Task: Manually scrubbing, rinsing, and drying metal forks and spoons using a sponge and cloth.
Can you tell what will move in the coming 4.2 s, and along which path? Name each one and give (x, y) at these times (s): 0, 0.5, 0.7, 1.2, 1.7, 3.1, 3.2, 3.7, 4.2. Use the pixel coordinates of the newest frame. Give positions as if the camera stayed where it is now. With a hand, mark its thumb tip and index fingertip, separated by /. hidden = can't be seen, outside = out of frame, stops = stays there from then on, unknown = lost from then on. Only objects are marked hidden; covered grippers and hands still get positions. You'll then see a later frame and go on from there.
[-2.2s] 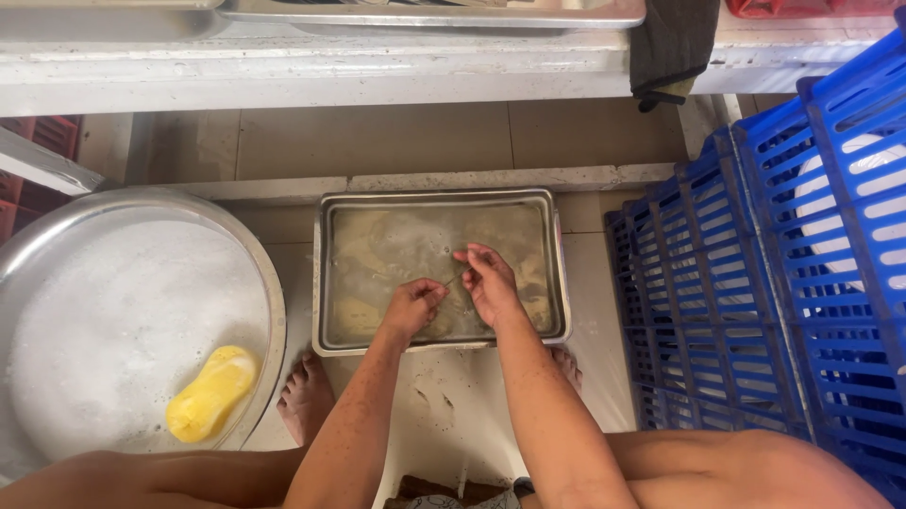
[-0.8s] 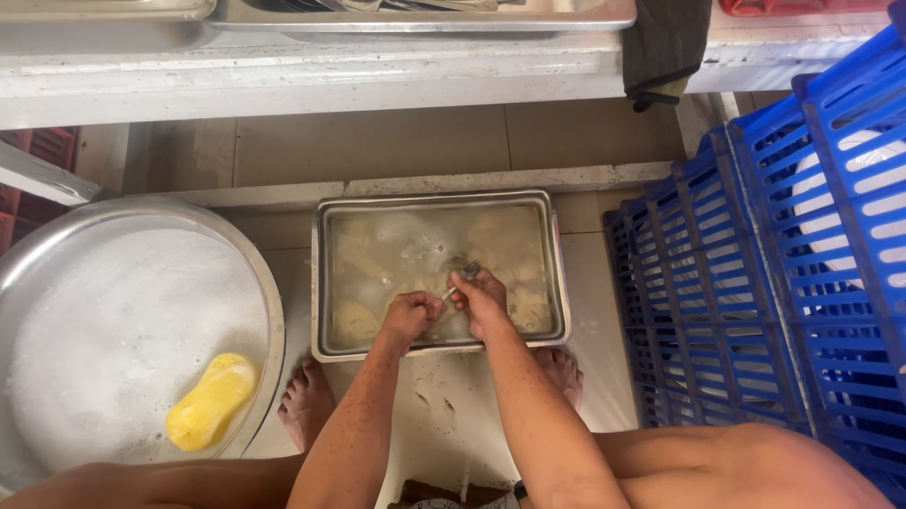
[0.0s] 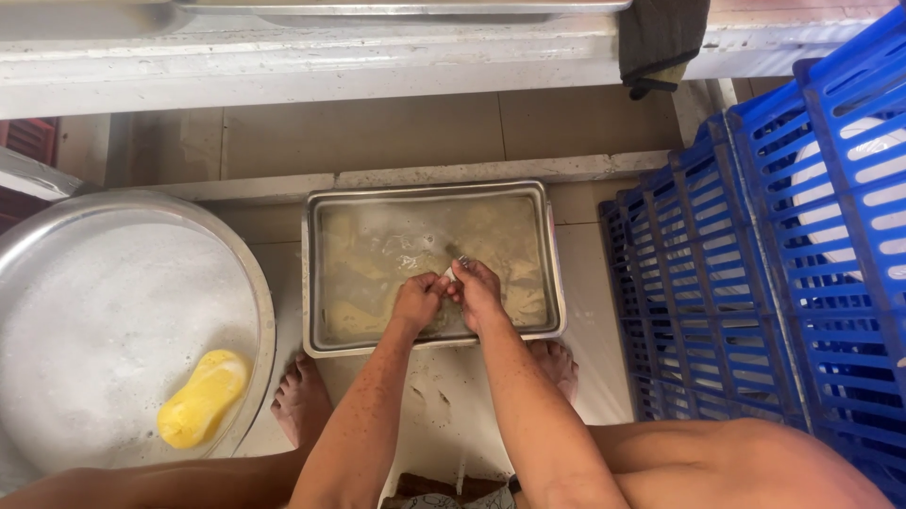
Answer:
metal fork: (449, 274) (439, 283) (437, 289) (447, 267) (449, 276) (445, 282) (443, 283) (447, 282) (450, 278)
left hand: (445, 280)/(449, 294) (417, 294)/(421, 307) (413, 303)/(420, 313) (420, 289)/(425, 296) (425, 292)/(428, 305) (428, 289)/(432, 298) (427, 291)/(430, 301) (422, 291)/(425, 304) (432, 286)/(428, 294)
right hand: (451, 259)/(458, 269) (463, 249)/(465, 261) (451, 258)/(461, 266) (456, 251)/(452, 245) (456, 257)/(461, 262) (461, 261)/(461, 266) (472, 253)/(464, 264) (456, 261)/(463, 261) (466, 255)/(462, 263)

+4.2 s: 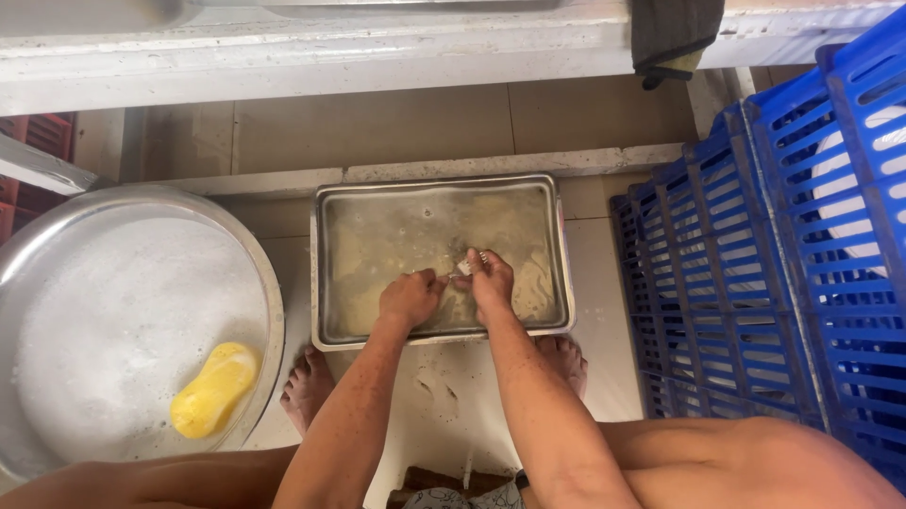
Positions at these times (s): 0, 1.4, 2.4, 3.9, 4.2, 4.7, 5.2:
metal fork: (456, 273) (444, 269) (443, 233) (418, 228) (418, 224) (418, 229) (421, 234)
dark drying cloth: (674, 37) (674, 37) (674, 37) (674, 37) (674, 37) (674, 37) outside
left hand: (438, 281)/(434, 288) (432, 296)/(436, 303) (422, 266)/(421, 250) (440, 231)/(437, 224) (443, 231)/(443, 226) (445, 230)/(443, 227) (444, 240)/(445, 235)
right hand: (472, 250)/(468, 258) (454, 231)/(451, 228) (437, 246)/(431, 245) (476, 259)/(483, 258) (453, 271)/(459, 262) (473, 250)/(477, 248) (711, 51)/(721, 80)

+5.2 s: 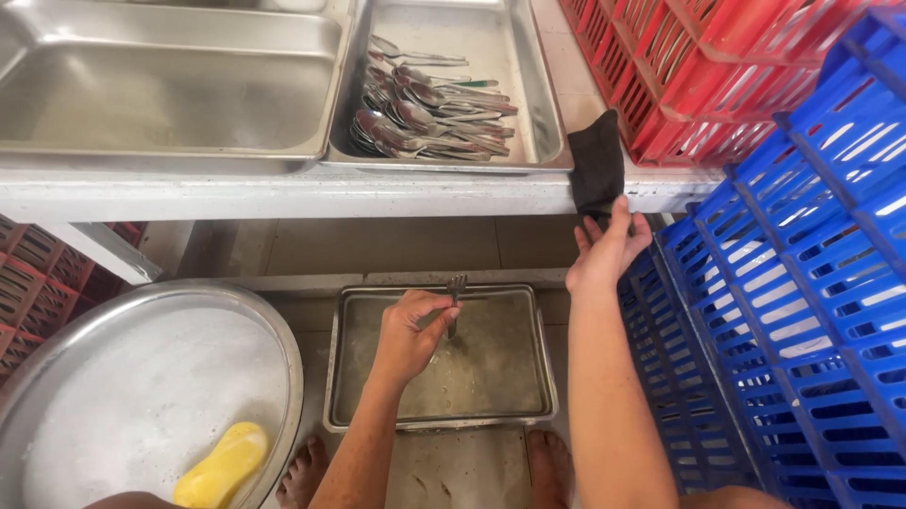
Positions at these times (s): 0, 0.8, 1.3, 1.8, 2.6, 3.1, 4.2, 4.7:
metal fork: (440, 305) (413, 268) (436, 285) (423, 273) (472, 258) (460, 260) (453, 263) (456, 253)
dark drying cloth: (596, 167) (472, 306) (454, 303) (498, 301) (456, 300) (434, 310) (446, 302) (454, 311)
left hand: (457, 310)/(457, 306) (443, 289)/(446, 286) (451, 295)/(463, 289) (424, 291)/(450, 301) (457, 310)/(467, 340) (425, 323)/(437, 346) (467, 277)/(468, 281) (463, 280)/(470, 286)
right hand: (625, 198)/(638, 216) (483, 344)/(481, 274) (460, 299)/(450, 288) (549, 280)/(506, 265) (474, 273)/(458, 275) (452, 284)/(438, 293) (466, 297)/(449, 300) (465, 305)/(448, 302)

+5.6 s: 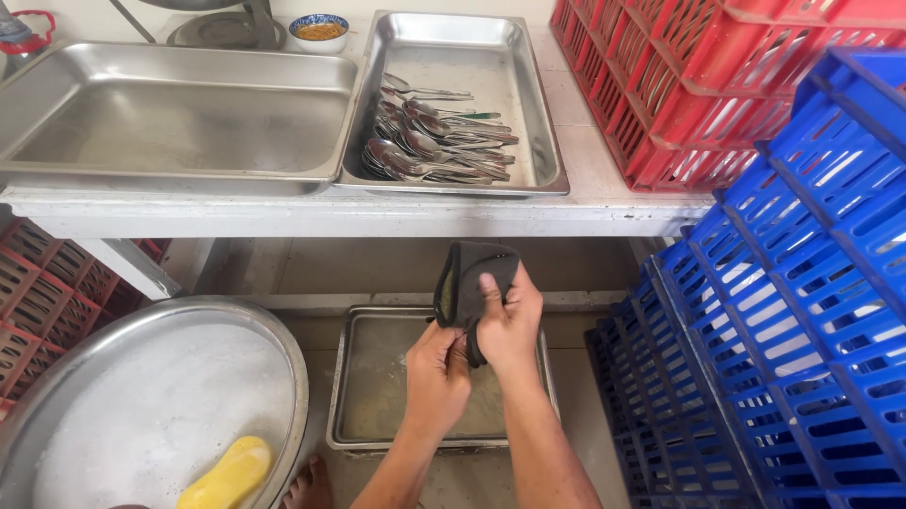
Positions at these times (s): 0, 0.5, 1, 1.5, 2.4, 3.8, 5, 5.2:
metal fork: (465, 311) (469, 333) (477, 291) (479, 290) (485, 288) (493, 254) (463, 262) (455, 263)
dark drying cloth: (474, 287) (493, 283) (538, 291) (478, 295) (533, 291) (465, 301) (435, 336) (435, 347)
left hand: (458, 338)/(467, 357) (461, 345)/(473, 356) (453, 322)/(470, 328) (459, 354)/(475, 359) (458, 332)/(471, 346) (439, 356)/(440, 364) (414, 298)/(416, 288) (445, 289)/(449, 292)
right hand: (486, 271)/(480, 273) (511, 262)/(513, 269) (549, 265)/(545, 250) (501, 252)/(496, 286) (523, 248)/(511, 243) (482, 264)/(474, 275) (437, 300)/(431, 320) (424, 303)/(421, 327)

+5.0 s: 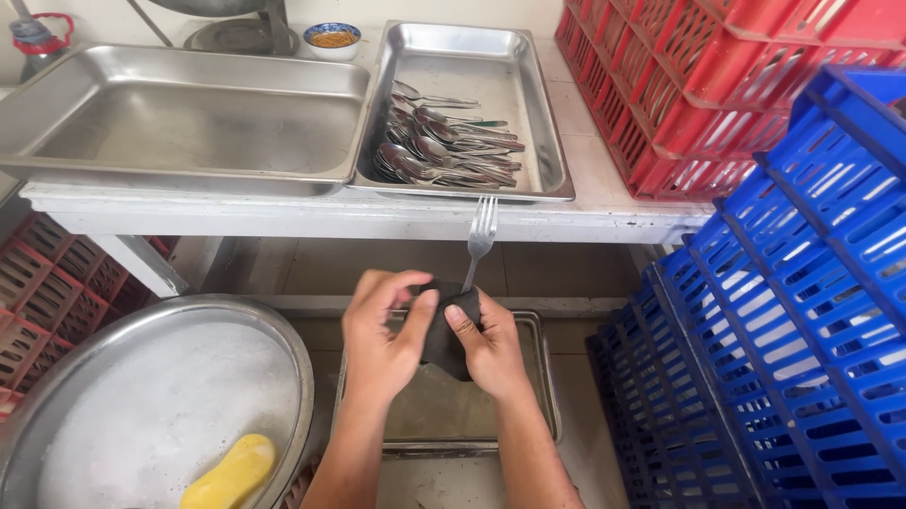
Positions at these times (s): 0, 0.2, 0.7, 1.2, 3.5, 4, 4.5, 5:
metal fork: (474, 259) (468, 258) (450, 260) (474, 288) (469, 141) (468, 149) hidden hidden
dark drying cloth: (447, 328) (450, 337) (487, 347) (553, 267) (603, 189) stops
left hand: (428, 292)/(430, 282) (458, 283)/(462, 286) (435, 281)/(444, 293) (455, 308)/(464, 322) unknown
right hand: (448, 295)/(443, 314) (437, 297)/(434, 320) (493, 310)/(496, 295) (571, 249)/(599, 242) (500, 145)/(496, 143) (498, 149)/(494, 150) (533, 221)/(522, 226) (495, 395)/(498, 393)

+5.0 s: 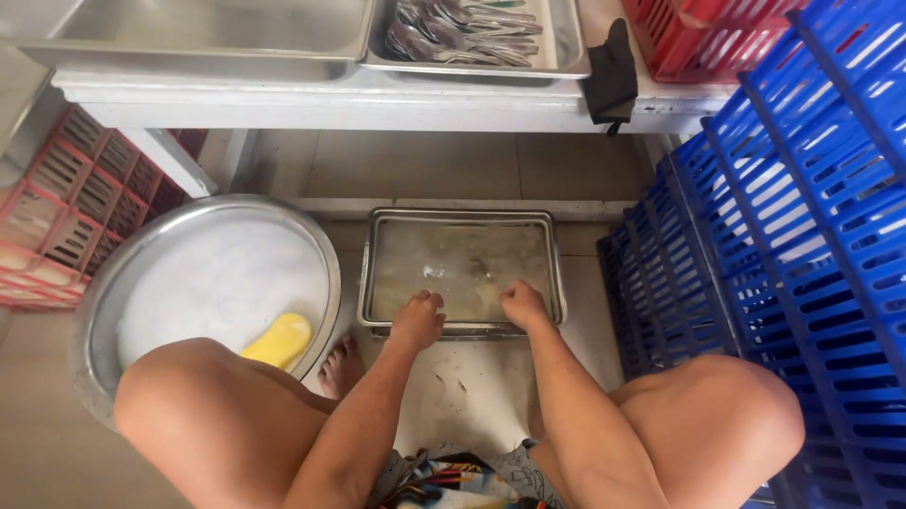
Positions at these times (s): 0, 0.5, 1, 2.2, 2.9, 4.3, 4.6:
yellow sponge: (278, 342) (278, 342) (278, 356) (282, 311) stops
left hand: (439, 316)/(438, 305) (318, 316)/(310, 314) (246, 388)/(236, 389) (282, 371)/(283, 363) (287, 378)/(283, 372) (285, 376)/(287, 381) (275, 372)/(274, 373)
right hand: (501, 293)/(504, 293) (332, 308)/(336, 300) (286, 376)/(244, 348) (276, 325)/(272, 288) (278, 327)/(274, 291) (280, 322)/(280, 287) (283, 323)/(282, 287)

